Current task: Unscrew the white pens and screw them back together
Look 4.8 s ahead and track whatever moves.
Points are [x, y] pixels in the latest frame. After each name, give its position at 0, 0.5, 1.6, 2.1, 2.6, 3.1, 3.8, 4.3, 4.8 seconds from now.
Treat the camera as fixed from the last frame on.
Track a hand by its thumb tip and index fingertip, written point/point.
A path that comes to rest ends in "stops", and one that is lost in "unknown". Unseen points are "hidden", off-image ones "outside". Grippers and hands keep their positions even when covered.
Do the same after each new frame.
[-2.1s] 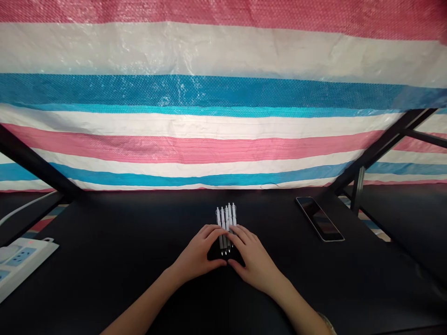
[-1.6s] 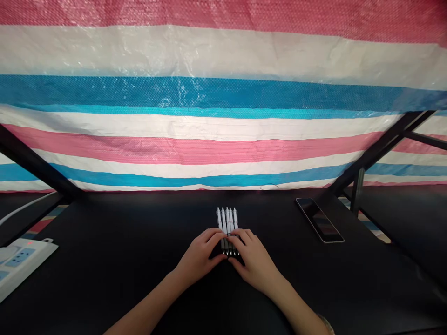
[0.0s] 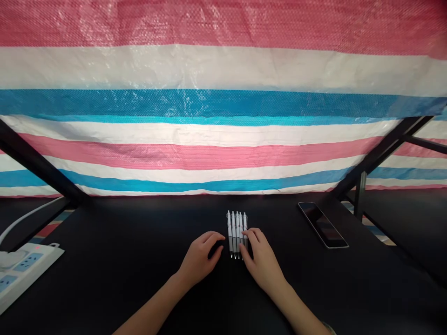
white pen with gray grip: [230, 234] [230, 234] [229, 239] [218, 253] stops
left hand: [220, 245]/[227, 240] [216, 241]/[223, 237] [215, 243]/[222, 241] [221, 239]/[222, 233] [223, 242]/[226, 235] [221, 240]/[224, 231] [220, 238]/[222, 229] stops
right hand: [245, 243]/[240, 234] [250, 235]/[244, 229] [228, 260]/[226, 264] [224, 290]/[210, 295] [221, 274]/[218, 286] [225, 272]/[218, 275] [225, 273]/[220, 273] [224, 281]/[227, 282] [225, 277]/[221, 288]

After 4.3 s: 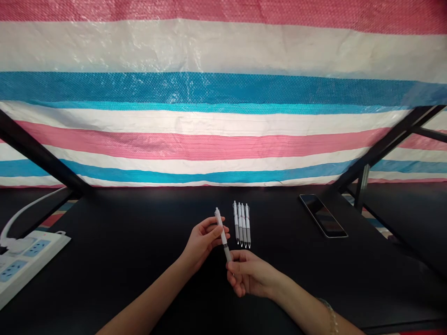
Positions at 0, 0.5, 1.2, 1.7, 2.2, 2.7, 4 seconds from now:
left hand: [224, 226]/[224, 219] [223, 227]/[224, 219] [210, 214]/[210, 209] [213, 216]/[212, 212] [224, 228]/[225, 223] [221, 226]/[222, 223] [222, 227]/[222, 222]
right hand: [227, 266]/[230, 267] [228, 262]/[224, 272] [227, 277]/[228, 276] [227, 276]/[229, 277] [226, 259]/[225, 268] [229, 256]/[222, 265] [230, 248]/[221, 259]

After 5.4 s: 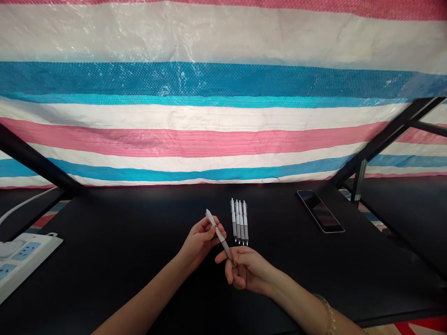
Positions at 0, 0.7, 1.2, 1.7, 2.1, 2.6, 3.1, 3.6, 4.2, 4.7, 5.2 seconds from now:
white pen with gray grip: [221, 237] [222, 242] [220, 241] [219, 237] [219, 237] [216, 229] [223, 216] [222, 217] [228, 223] stops
white pen with gray grip: [233, 220] [233, 220] [233, 220] [233, 220] [233, 220] [233, 220] [233, 220] [234, 221] [242, 219] [219, 232] [222, 239]
left hand: [219, 227]/[217, 222] [223, 229]/[218, 211] [222, 227]/[217, 209] [220, 223]/[215, 205] [220, 222]/[216, 207] [215, 216]/[209, 201] [215, 216]/[210, 199] [225, 235]/[236, 229] [227, 235]/[233, 230] [214, 217]/[217, 215] [220, 222]/[223, 223]
right hand: [228, 251]/[217, 261] [233, 238]/[215, 256] [233, 239]/[215, 256] [231, 245]/[215, 257] [230, 248]/[215, 258] [228, 252]/[216, 261] [239, 243]/[231, 240] [235, 245]/[231, 248] [256, 231]/[250, 226] [230, 263]/[229, 244] [226, 254]/[224, 272]

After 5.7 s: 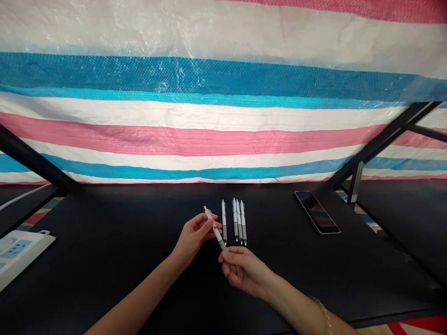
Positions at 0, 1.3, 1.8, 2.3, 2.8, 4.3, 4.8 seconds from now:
right hand: [223, 252]/[221, 261] [223, 254]/[218, 258] [222, 259]/[219, 258] [222, 260]/[218, 262] [221, 268]/[220, 266] [222, 258]/[221, 262] [221, 257]/[222, 261]

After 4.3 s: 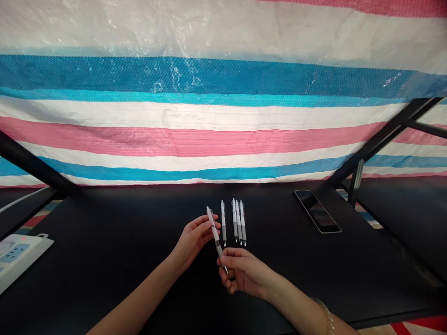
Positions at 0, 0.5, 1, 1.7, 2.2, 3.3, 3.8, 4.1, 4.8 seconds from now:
left hand: [214, 221]/[217, 217] [213, 221]/[217, 217] [215, 224]/[218, 218] [215, 224]/[218, 218] [216, 224]/[217, 218] [214, 224]/[216, 217] [215, 224]/[217, 218] [214, 222]/[217, 215] [215, 223]/[210, 207]
right hand: [221, 260]/[220, 264] [220, 258]/[221, 262] [221, 257]/[222, 262] [224, 248]/[218, 257] [223, 251]/[224, 257] [226, 248]/[219, 259] [225, 245]/[222, 258] [227, 244]/[218, 255] [226, 249]/[220, 255]

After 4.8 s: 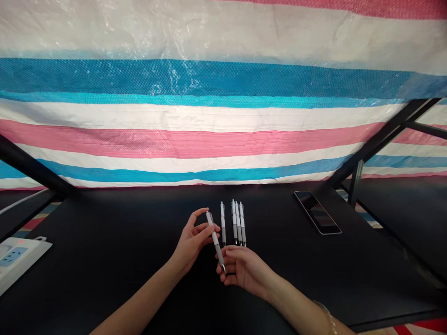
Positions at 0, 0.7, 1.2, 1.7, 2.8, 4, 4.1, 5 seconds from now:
white pen with gray grip: [216, 241] [217, 243] [216, 243] [215, 245] [215, 244] [214, 221] [216, 222] [220, 224]
left hand: [214, 225]/[210, 209] [214, 226]/[210, 212] [214, 226]/[210, 213] [214, 226]/[211, 214] [214, 226]/[211, 213] [216, 210]/[215, 196] [218, 210]/[217, 198] [210, 228]/[212, 222]
right hand: [225, 251]/[219, 257] [226, 253]/[220, 257] [226, 255]/[219, 257] [227, 255]/[220, 257] [226, 254]/[219, 258] [227, 253]/[220, 257] [227, 253]/[220, 257] [239, 247]/[229, 244]

